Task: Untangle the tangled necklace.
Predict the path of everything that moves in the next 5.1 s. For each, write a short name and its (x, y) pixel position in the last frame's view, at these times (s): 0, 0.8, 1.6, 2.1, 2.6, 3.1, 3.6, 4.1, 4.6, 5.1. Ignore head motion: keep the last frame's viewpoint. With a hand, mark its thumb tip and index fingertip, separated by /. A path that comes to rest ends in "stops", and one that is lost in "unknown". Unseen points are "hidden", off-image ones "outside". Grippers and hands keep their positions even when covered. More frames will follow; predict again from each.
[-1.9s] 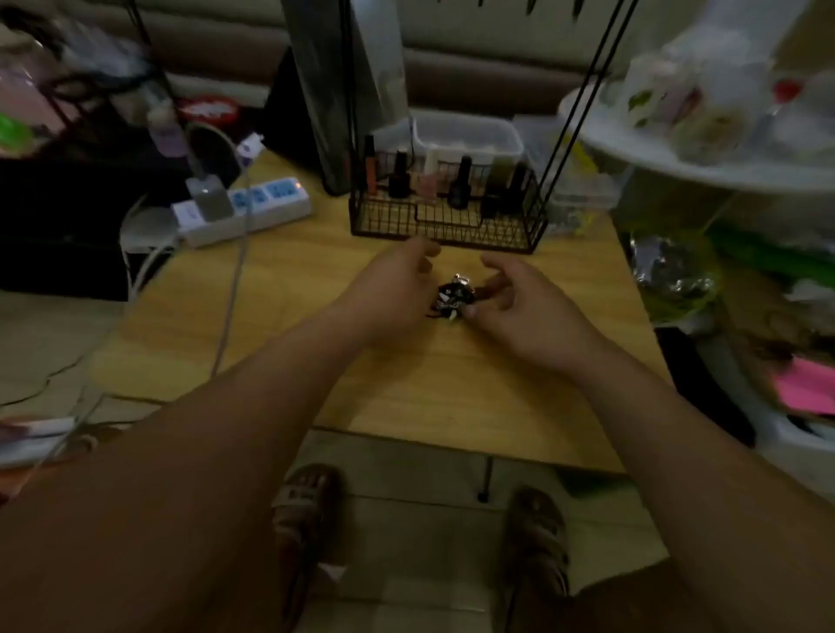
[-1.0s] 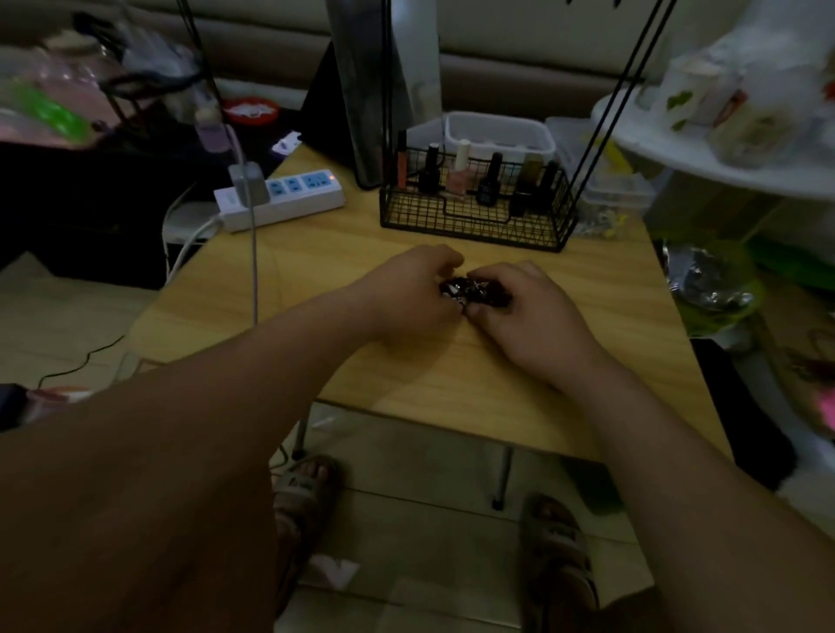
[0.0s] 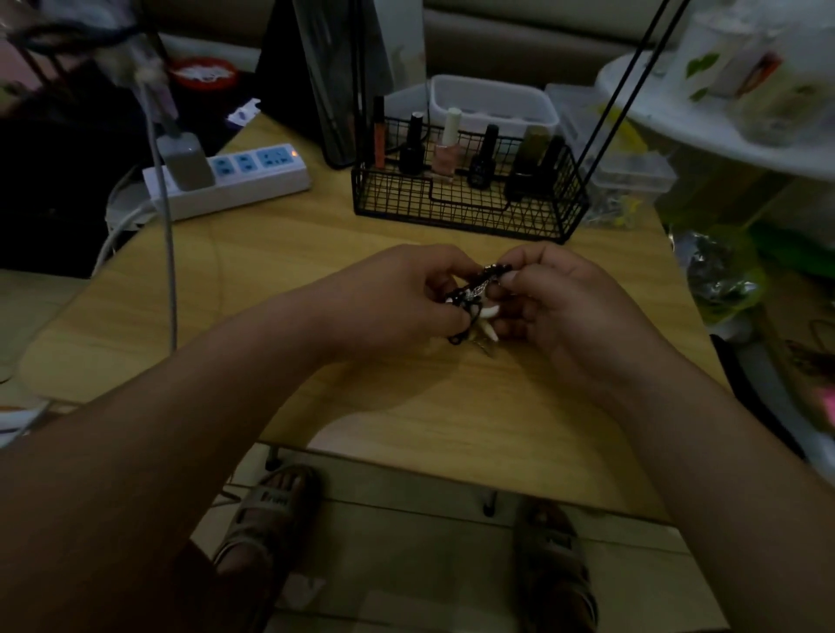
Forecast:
tangled dark cord necklaces with starfish pendant: (475, 303) (459, 233) (462, 271) (462, 284) (467, 283) (454, 275) (471, 285) (470, 270) (477, 285) (470, 300)
left hand: (469, 317)/(489, 283) (447, 232)/(470, 218) (473, 246)/(476, 243) (440, 261)/(462, 260) (435, 261)/(453, 250) (428, 231)/(459, 198) (464, 257)/(478, 233) (449, 229)/(466, 248) (454, 207)/(458, 224) (468, 279)/(488, 277)
right hand: (502, 283)/(494, 271) (518, 232)/(472, 250) (487, 226)/(432, 249) (502, 271)/(484, 276) (510, 249)/(498, 275) (494, 255)/(487, 288) (485, 266)/(475, 263) (505, 249)/(496, 248) (484, 258)/(468, 254) (502, 233)/(503, 235)

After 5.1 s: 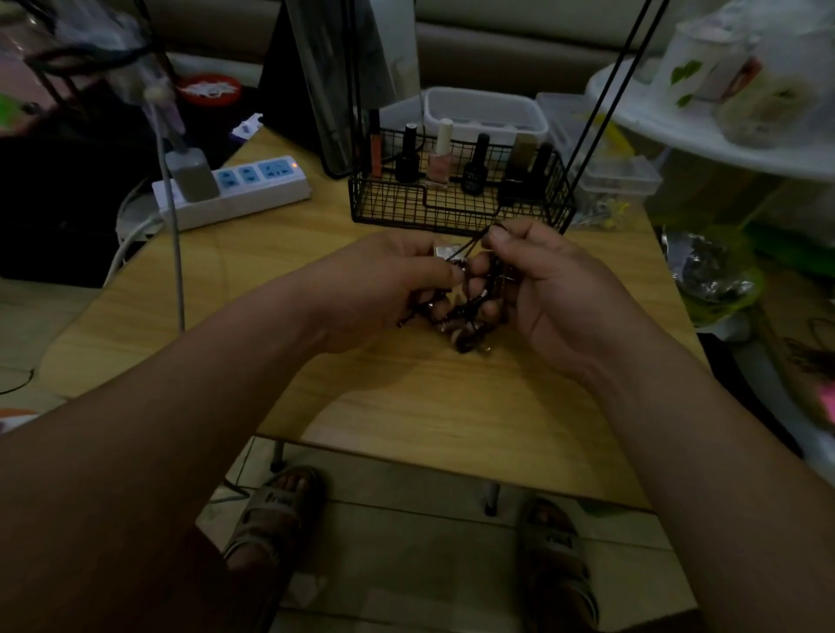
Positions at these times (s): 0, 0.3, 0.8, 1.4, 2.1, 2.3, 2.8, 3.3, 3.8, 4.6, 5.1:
tangled dark cord necklaces with starfish pendant: (461, 300) (468, 287) (442, 298) (455, 321) (465, 295) (463, 298) (454, 304) (446, 308) (440, 310) (450, 311) (440, 321)
left hand: (459, 281)/(477, 279) (449, 234)/(463, 261) (430, 210)/(414, 226) (447, 289)/(445, 262) (430, 253)/(436, 248) (453, 271)/(467, 273) (429, 230)/(446, 252) (444, 239)/(452, 264) (410, 237)/(420, 263) (429, 266)/(428, 267) (446, 267)/(452, 257)
right hand: (490, 237)/(490, 238) (490, 237)/(490, 241) (457, 263)/(446, 276) (494, 287)/(482, 272) (506, 252)/(504, 253) (505, 246)/(502, 248) (492, 255)/(479, 261) (488, 245)/(481, 245) (492, 255)/(481, 269) (481, 250)/(468, 281) (437, 283)/(430, 279)

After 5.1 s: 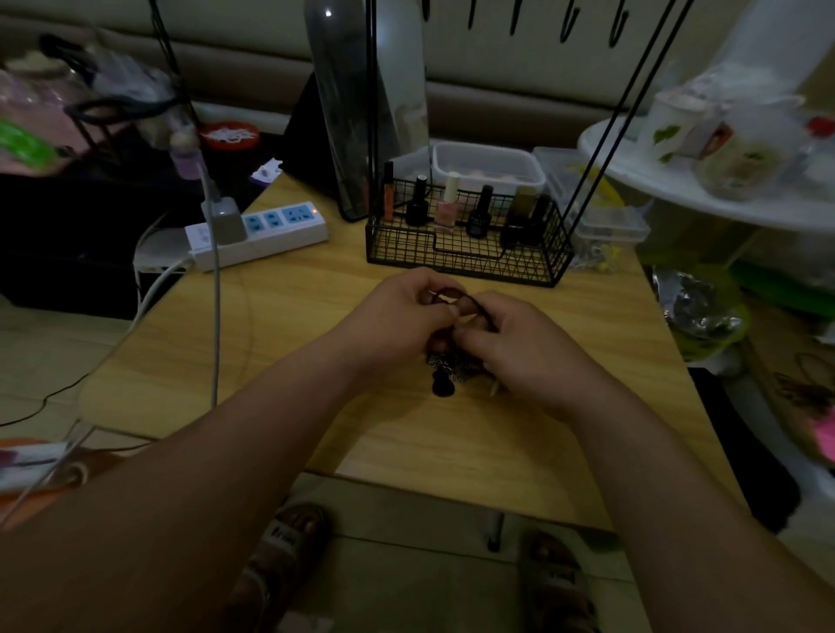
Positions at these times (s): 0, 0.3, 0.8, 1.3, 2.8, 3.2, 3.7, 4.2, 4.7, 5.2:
tangled dark cord necklaces with starfish pendant: (451, 358) (461, 360) (460, 361) (474, 348) (460, 324) (456, 327) (470, 325) (461, 321) (474, 328) (467, 333)
left hand: (457, 308)/(462, 298) (442, 303)/(445, 291) (451, 286)/(453, 293) (458, 330)/(468, 314) (416, 269)/(430, 261) (456, 285)/(456, 289) (437, 278)/(443, 295) (440, 319)/(476, 299) (452, 320)/(472, 291) (436, 300)/(442, 301)
right hand: (450, 323)/(443, 319) (461, 308)/(455, 325) (443, 319)/(443, 331) (476, 296)/(474, 322) (500, 307)/(489, 301) (514, 274)/(498, 264) (525, 297)/(506, 299) (487, 311)/(473, 296) (481, 301)/(481, 309) (532, 281)/(512, 269)

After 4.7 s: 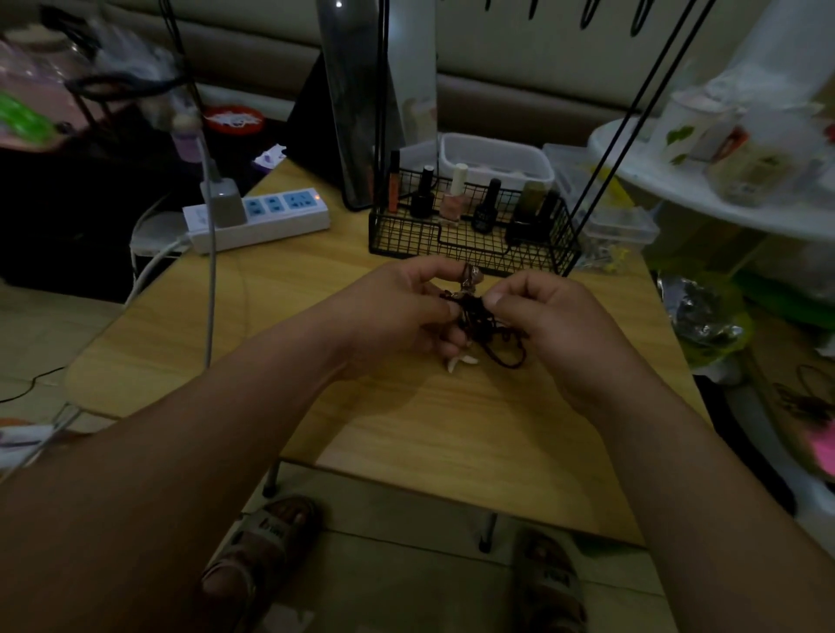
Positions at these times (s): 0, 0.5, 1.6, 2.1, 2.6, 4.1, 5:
tangled dark cord necklaces with starfish pendant: (478, 324) (470, 328) (467, 342) (444, 313) (435, 319) (434, 331) (437, 323)
left hand: (455, 314)/(476, 285) (439, 294)/(446, 295) (447, 303)/(441, 310) (404, 260)/(415, 266) (408, 277)/(417, 262) (444, 250)/(441, 270) (455, 288)/(444, 305)
right hand: (485, 296)/(485, 304) (539, 277)/(519, 265) (611, 202)/(598, 198) (560, 265)/(542, 278) (447, 346)/(461, 355) (470, 298)/(472, 315) (537, 253)/(527, 275)

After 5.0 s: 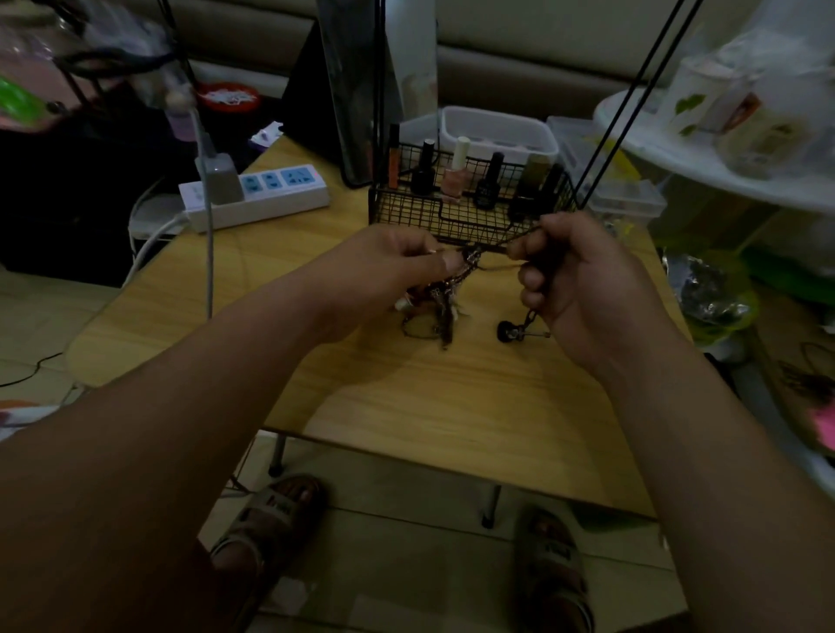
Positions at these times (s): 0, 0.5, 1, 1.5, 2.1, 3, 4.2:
left hand: (457, 261)/(446, 280) (442, 229)/(447, 254) (434, 217)/(440, 242) (465, 246)/(452, 265) (444, 251)/(449, 267) (471, 280)/(458, 273) (430, 229)/(427, 235)
right hand: (541, 225)/(531, 247) (485, 259)/(478, 271) (452, 312)/(446, 304) (484, 249)/(471, 274) (492, 296)/(480, 279) (487, 260)/(476, 275) (461, 297)/(474, 276)

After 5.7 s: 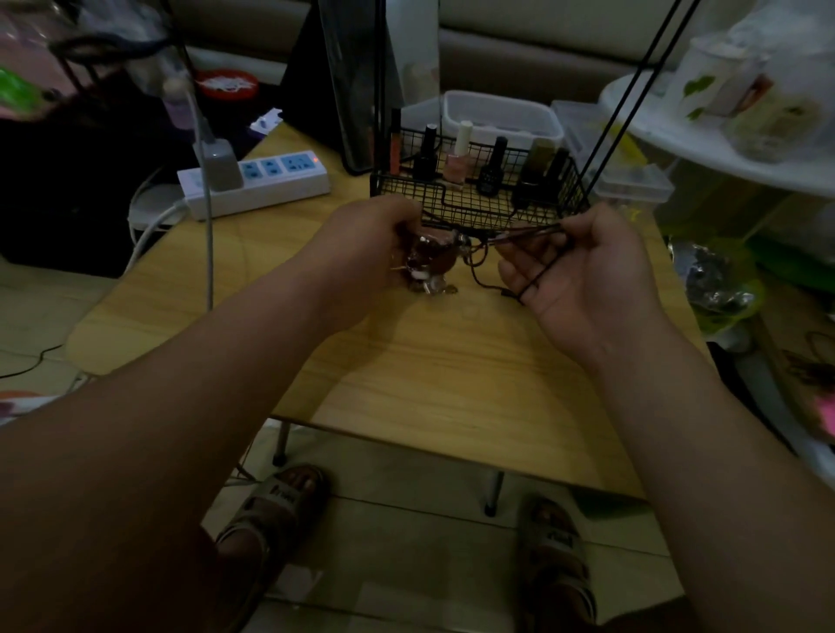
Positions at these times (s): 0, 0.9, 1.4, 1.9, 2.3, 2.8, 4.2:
tangled dark cord necklaces with starfish pendant: (441, 260) (423, 280) (436, 302) (435, 289) (432, 290) (437, 299) (452, 302)
left hand: (418, 211)/(425, 227) (436, 197)/(434, 216) (468, 278)/(463, 278) (447, 221)/(451, 251) (451, 242)/(450, 255) (457, 245)/(454, 248) (458, 227)/(457, 239)
right hand: (558, 223)/(557, 237) (441, 297)/(437, 294) (487, 242)/(485, 259) (494, 233)/(487, 253) (503, 236)/(504, 259) (466, 262)/(471, 264) (509, 216)/(510, 246)

